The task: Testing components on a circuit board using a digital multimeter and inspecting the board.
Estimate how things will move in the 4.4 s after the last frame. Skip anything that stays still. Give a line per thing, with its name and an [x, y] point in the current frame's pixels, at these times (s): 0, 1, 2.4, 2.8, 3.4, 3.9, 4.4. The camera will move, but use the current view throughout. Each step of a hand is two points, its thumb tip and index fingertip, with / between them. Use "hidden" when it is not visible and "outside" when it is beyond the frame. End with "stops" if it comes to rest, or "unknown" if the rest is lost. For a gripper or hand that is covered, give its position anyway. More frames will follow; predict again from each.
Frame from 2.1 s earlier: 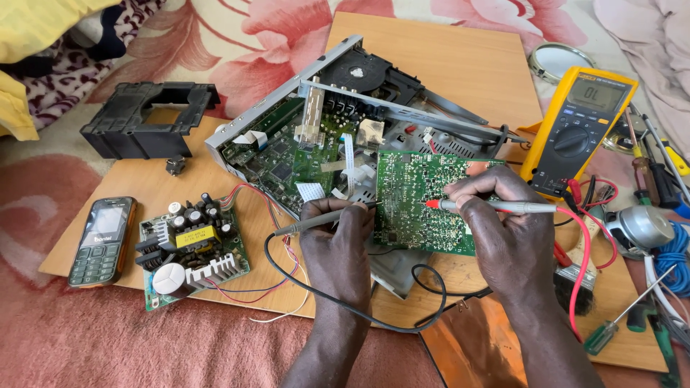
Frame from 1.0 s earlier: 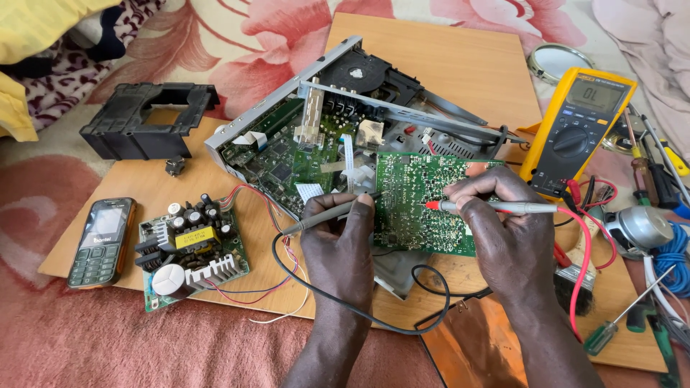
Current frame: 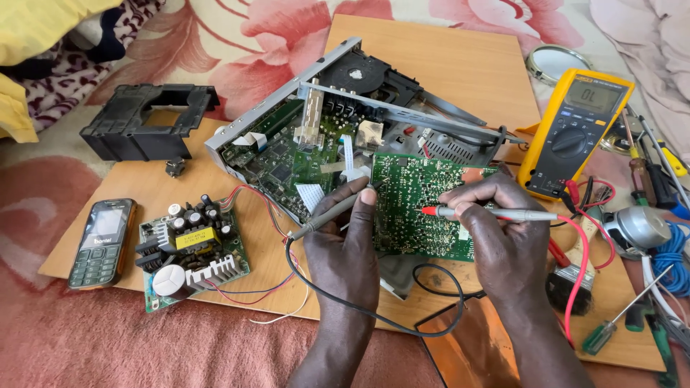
left hand: [368, 194]/[364, 181] [359, 193]/[362, 184] [369, 198]/[359, 203] [371, 196]/[361, 204] [356, 194]/[351, 201] stops
right hand: [465, 207]/[456, 208] [464, 199]/[450, 199] [460, 193]/[451, 198] [459, 192]/[446, 195] [459, 192]/[447, 197] stops

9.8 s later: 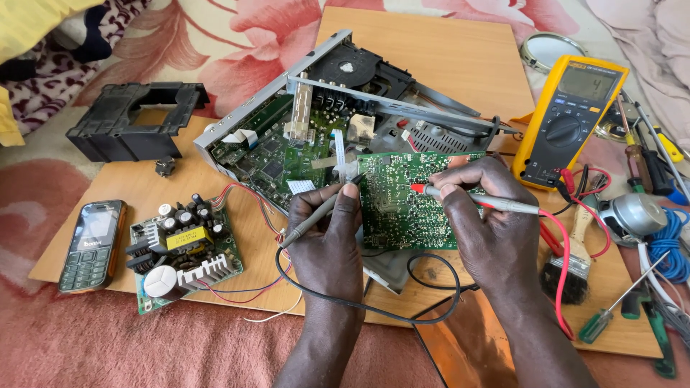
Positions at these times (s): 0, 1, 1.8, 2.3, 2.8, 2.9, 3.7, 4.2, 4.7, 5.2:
left hand: [347, 188]/[339, 195] [355, 196]/[347, 202] [361, 200]/[356, 204] stops

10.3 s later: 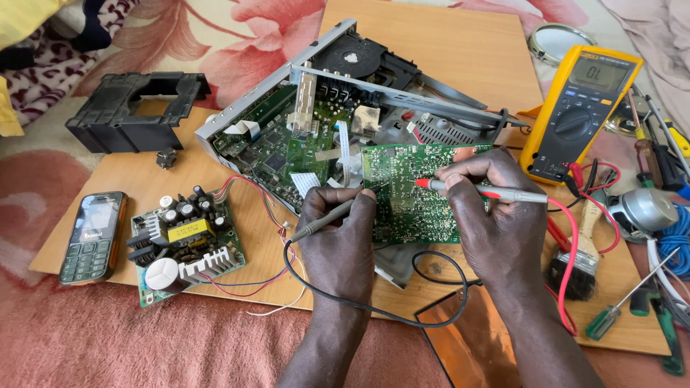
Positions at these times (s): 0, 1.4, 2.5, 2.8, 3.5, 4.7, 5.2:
green circuit board with copper patch: [425, 194] [423, 194] [421, 185] [420, 186] [422, 186] [429, 181] [408, 175]
gray multimeter probe with red tip and lead: [481, 191] [478, 192] [488, 188] [489, 184] [517, 182] [512, 186] [491, 183]
gray multimeter probe with black lead: [329, 218] [330, 218] [331, 216] [330, 214] [334, 213] [332, 210] [309, 202]
left hand: [364, 193]/[360, 198] [364, 194]/[359, 201] [367, 193]/[361, 196] [367, 192]/[361, 195] [368, 193]/[361, 202] [371, 186]/[364, 192] [346, 179]/[337, 181]
right hand: [454, 176]/[444, 176] [449, 178]/[440, 179] [464, 173]/[453, 177] [468, 171]/[458, 173] [475, 173]/[477, 158] [477, 189]/[483, 154] [447, 193]/[477, 142]

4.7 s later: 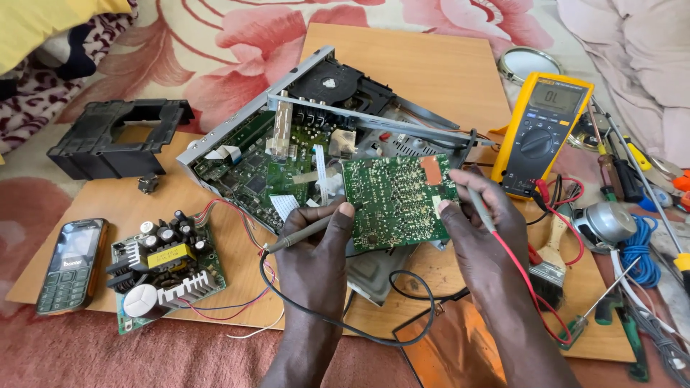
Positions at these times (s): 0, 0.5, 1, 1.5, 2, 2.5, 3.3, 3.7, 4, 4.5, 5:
green circuit board with copper patch: [400, 200] [380, 195] [382, 197] [386, 204] [386, 202] [388, 203] stops
gray multimeter probe with red tip and lead: [478, 204] [458, 202] [461, 204] [475, 210] stops
gray multimeter probe with black lead: [307, 231] [286, 224] [285, 225] [289, 226] [286, 225] [289, 227] [307, 221] stops
left hand: [344, 207]/[338, 213] [321, 201]/[313, 203] [320, 199]/[312, 203] [324, 202]/[316, 208] [325, 198]/[315, 203] [330, 199]/[317, 205] [353, 204]/[340, 205] [353, 206]/[340, 205] [356, 209]/[344, 204] [356, 209]/[345, 205] [350, 208]/[341, 205]
right hand: [445, 206]/[451, 173] [417, 211]/[444, 163] [418, 211]/[437, 167] [432, 205]/[441, 178] [432, 204]/[443, 171] [434, 205]/[449, 176] [432, 210]/[448, 179] [432, 210]/[449, 181] [432, 208]/[448, 180] stops

